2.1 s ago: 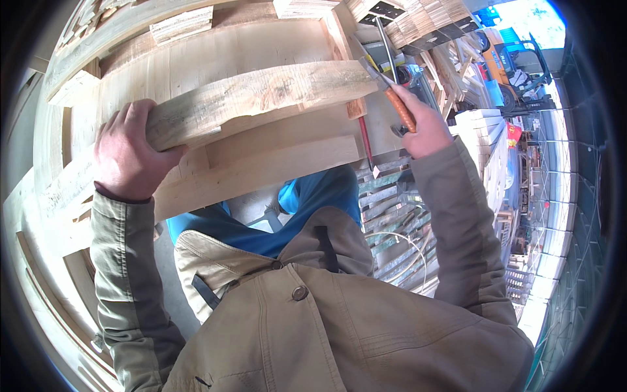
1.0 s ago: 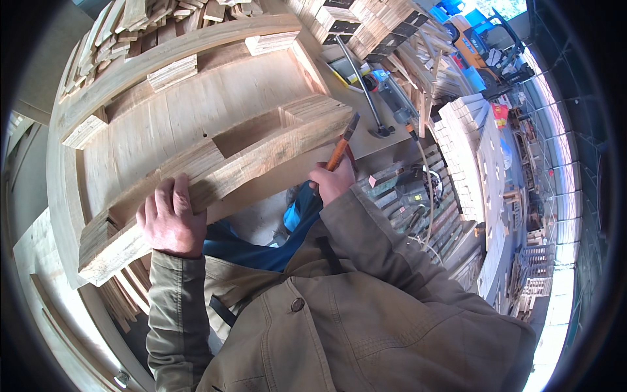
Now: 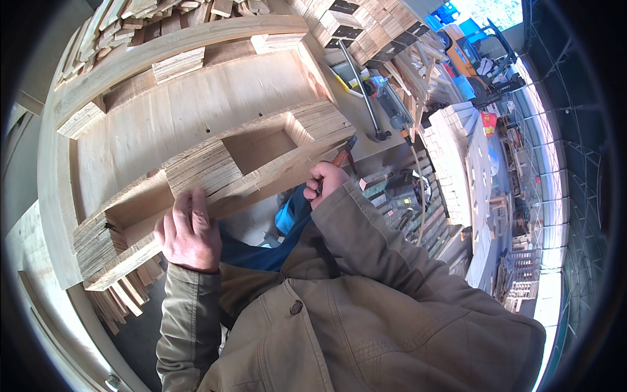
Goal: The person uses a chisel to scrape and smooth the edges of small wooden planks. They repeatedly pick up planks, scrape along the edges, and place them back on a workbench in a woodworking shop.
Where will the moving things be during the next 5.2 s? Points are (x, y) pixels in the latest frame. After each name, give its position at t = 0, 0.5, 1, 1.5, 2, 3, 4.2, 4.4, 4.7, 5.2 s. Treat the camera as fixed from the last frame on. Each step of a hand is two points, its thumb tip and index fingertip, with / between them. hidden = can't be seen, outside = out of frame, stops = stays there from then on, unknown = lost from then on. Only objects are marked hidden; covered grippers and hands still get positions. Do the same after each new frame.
orange-handled pliers: (341, 157) (337, 164) (333, 165) (348, 175) (348, 176) (333, 175) (327, 204) (327, 201) stops
left hand: (199, 214)/(200, 186) (216, 210)/(184, 183) (192, 197)/(177, 180) (185, 196)/(176, 180) (185, 197)/(176, 180) (190, 201)/(180, 182) (190, 201)/(178, 181) (192, 201)/(179, 181) (197, 207)/(178, 187) (131, 261)/(101, 228)
right hand: (313, 169)/(318, 171) (311, 182)/(319, 174) (310, 189)/(315, 177) (338, 204)/(336, 189) (343, 209)/(336, 191) (313, 198)/(317, 183) (343, 219)/(335, 193) (340, 218)/(334, 193) (340, 219)/(332, 195) (336, 222)/(326, 198)

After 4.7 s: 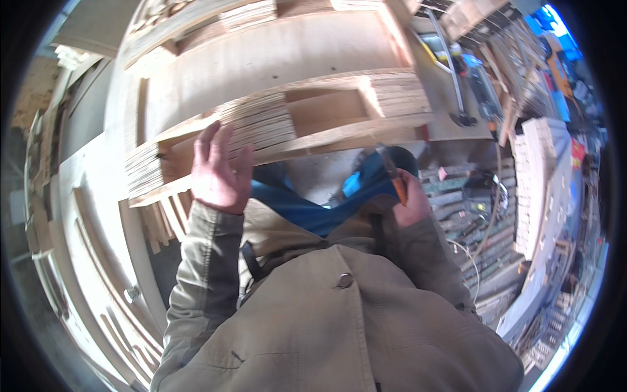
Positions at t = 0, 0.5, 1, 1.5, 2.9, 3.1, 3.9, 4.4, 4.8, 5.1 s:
wooden pallet runner with three blocks: (260, 123) (260, 123) (253, 127) (252, 126) (248, 103) stops
orange-handled pliers: (394, 174) (391, 175) (381, 172) (376, 171) (358, 177) (356, 179) (377, 178) (378, 176) (378, 177) (384, 178)
short thin wooden slat: (401, 41) (401, 41) (401, 41) (401, 41) (401, 41) (401, 41) (396, 41) (390, 7) (360, 19) (378, 42)
left hand: (246, 148)/(230, 125) (175, 187)/(152, 153) (176, 198)/(168, 176) (178, 192)/(168, 183) (190, 158)/(175, 132) (302, 111)/(307, 77) (407, 91)/(401, 78) (391, 8)/outside (366, 9)/(366, 17) (372, 55)/(372, 60)
right hand: (403, 200)/(401, 172) (398, 202)/(394, 174) (387, 201)/(383, 178) (381, 199)/(376, 179) (364, 208)/(355, 191) (358, 207)/(350, 188) (381, 213)/(369, 191) (381, 213)/(367, 191) (383, 213)/(367, 191) (388, 214)/(370, 191)

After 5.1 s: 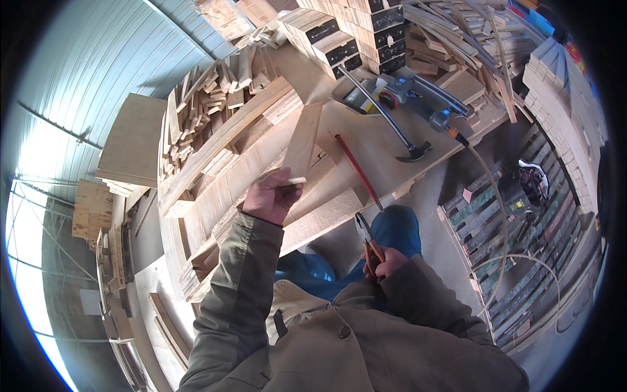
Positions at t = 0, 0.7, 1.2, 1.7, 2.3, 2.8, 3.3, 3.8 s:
wooden pallet runner with three blocks: (230, 227) (230, 227) (230, 227) (230, 227) (230, 227) (246, 226) (250, 223) (250, 223)
orange-handled pliers: (369, 243) (372, 245) (377, 255) (375, 254) (374, 243) stops
short thin wooden slat: (303, 139) (209, 105) (204, 86) (197, 86) (197, 86) (197, 86) hidden hidden
left hand: (280, 169)/(287, 169) (194, 149)/(198, 142) (195, 108)/(199, 106) (208, 107)/(215, 108) (164, 205)/(170, 199) (197, 268)/(191, 261) (193, 284)/(180, 279) (191, 290)/(194, 290)

